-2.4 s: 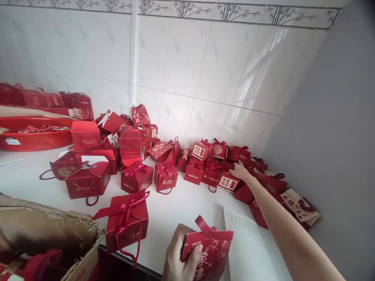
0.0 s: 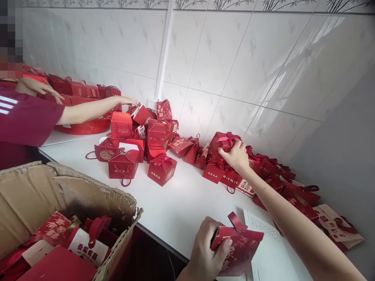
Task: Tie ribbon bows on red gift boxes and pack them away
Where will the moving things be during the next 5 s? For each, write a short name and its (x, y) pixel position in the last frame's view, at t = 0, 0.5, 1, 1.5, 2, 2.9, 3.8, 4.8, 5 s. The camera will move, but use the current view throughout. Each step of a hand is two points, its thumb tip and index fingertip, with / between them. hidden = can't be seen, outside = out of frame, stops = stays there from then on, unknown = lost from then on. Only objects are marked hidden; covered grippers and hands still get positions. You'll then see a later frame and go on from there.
red floral tapered gift box with ribbon loop: (237, 251) (236, 250) (237, 248) (237, 246) (233, 245) hidden (229, 230) (229, 214) (237, 211)
small red cube gift box with bow and gold lettering: (222, 148) (222, 156) (227, 158) stops
red cube gift box with bow and gold round emblem: (162, 169) (162, 169) (161, 173) (194, 146) (276, 154) (259, 147) (267, 149) stops
left hand: (227, 239)/(227, 237) (227, 238)/(227, 235) (229, 240)/(227, 232) (228, 239)/(226, 232) (224, 233)/(222, 228) unknown
right hand: (219, 150)/(232, 142) (217, 155)/(233, 149) (158, 177)/(165, 157) (197, 149)/(205, 135) (272, 149)/(295, 148) (252, 146)/(269, 141) (239, 171)/(235, 173) (238, 197)/(233, 194) (245, 196)/(241, 193)

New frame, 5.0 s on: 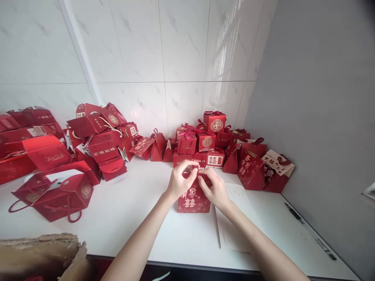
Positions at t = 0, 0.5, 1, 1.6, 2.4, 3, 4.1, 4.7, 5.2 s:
left hand: (194, 169)/(196, 167) (195, 172)/(195, 173) (195, 174)/(199, 170) (197, 175)/(200, 170) (197, 175)/(200, 170) (196, 174)/(200, 170) (197, 176)/(199, 174) (194, 179)/(200, 173) (194, 179)/(200, 173)
right hand: (200, 177)/(196, 175) (202, 178)/(203, 180) (202, 179)/(202, 179) (203, 171)/(200, 173) (204, 170)/(202, 175) (210, 175)/(206, 171) (202, 179)/(203, 179) stops

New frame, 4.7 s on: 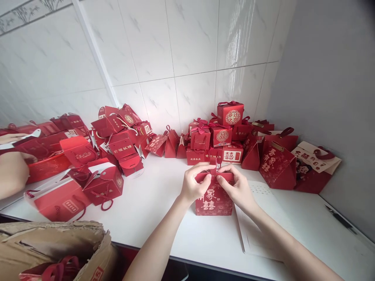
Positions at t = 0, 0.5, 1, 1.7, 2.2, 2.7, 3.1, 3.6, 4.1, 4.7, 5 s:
red floral tapered gift box with ribbon loop: (214, 196) (215, 194) (212, 193) (214, 194) (214, 195) (226, 165) (222, 161) (221, 166) (215, 164) stops
left hand: (209, 175)/(216, 168) (209, 175)/(216, 168) (211, 173)/(213, 166) (210, 174)/(217, 167) (205, 177)/(212, 170) (212, 175)/(202, 152) (215, 177)/(201, 152) (204, 166)/(201, 153) (201, 161)/(196, 152) (207, 171)/(195, 152) (202, 170)/(192, 155)
right hand: (219, 176)/(219, 175) (219, 176)/(219, 174) (219, 175)/(219, 172) (220, 174)/(221, 174) (222, 177)/(219, 169) (247, 158)/(247, 154) (240, 159)/(232, 158) (231, 160)/(224, 163) (230, 161)/(226, 161) (228, 164)/(230, 164) (226, 166)/(229, 164)

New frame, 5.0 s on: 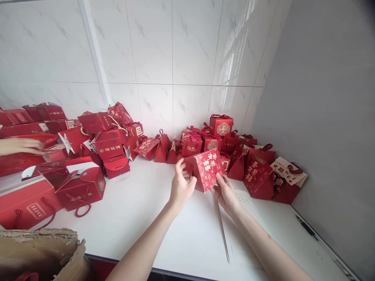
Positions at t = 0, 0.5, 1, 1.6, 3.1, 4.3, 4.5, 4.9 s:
red floral tapered gift box with ribbon loop: (204, 169) (209, 167) (206, 168) (207, 168) (204, 173) (210, 161) (214, 162) (208, 165)
left hand: (193, 177)/(184, 161) (193, 173)/(187, 168) (191, 174)/(186, 167) (190, 175)/(184, 163) (202, 174)/(199, 159) (203, 178)/(200, 165) (194, 172)/(197, 161) (195, 171)/(191, 165)
right hand: (216, 174)/(218, 172) (218, 172)/(221, 169) (214, 174)/(221, 171) (213, 179)/(223, 171) (209, 178)/(211, 164) (212, 181)/(223, 159) (209, 181)/(233, 158) (207, 188)/(218, 163)

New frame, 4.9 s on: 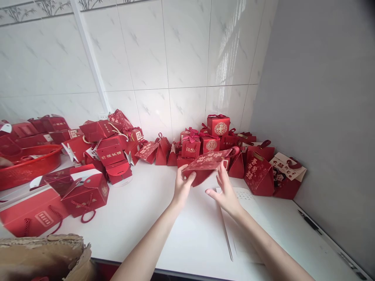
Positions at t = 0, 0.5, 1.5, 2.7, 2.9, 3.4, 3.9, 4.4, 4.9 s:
red floral tapered gift box with ribbon loop: (206, 165) (211, 165) (197, 179) (204, 203) (204, 203) (204, 203) (205, 201) (215, 184) (190, 174)
left hand: (194, 172)/(190, 166) (189, 167)/(194, 165) (195, 176)/(195, 172) (201, 184)/(200, 182) (202, 183)/(199, 185) (200, 185)/(199, 181) (198, 182)/(196, 170) (203, 184)/(204, 185) (178, 169)/(184, 172)
right hand: (206, 188)/(217, 162) (221, 172)/(217, 174) (202, 189)/(207, 166) (208, 184)/(206, 184) (208, 184)/(207, 185) (209, 186)/(207, 184) (213, 180)/(211, 179) (228, 166)/(227, 165) (223, 167)/(214, 169)

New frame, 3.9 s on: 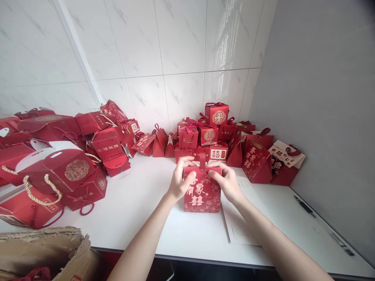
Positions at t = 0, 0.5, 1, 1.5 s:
red floral tapered gift box with ribbon loop: (202, 190) (212, 174) (187, 164) (174, 190)
left hand: (195, 172)/(193, 161) (200, 174)/(201, 175) (174, 161)/(181, 163) (162, 194)/(164, 189)
right hand: (210, 170)/(208, 168) (226, 155)/(225, 155) (220, 157)/(211, 159) (200, 181)/(190, 185)

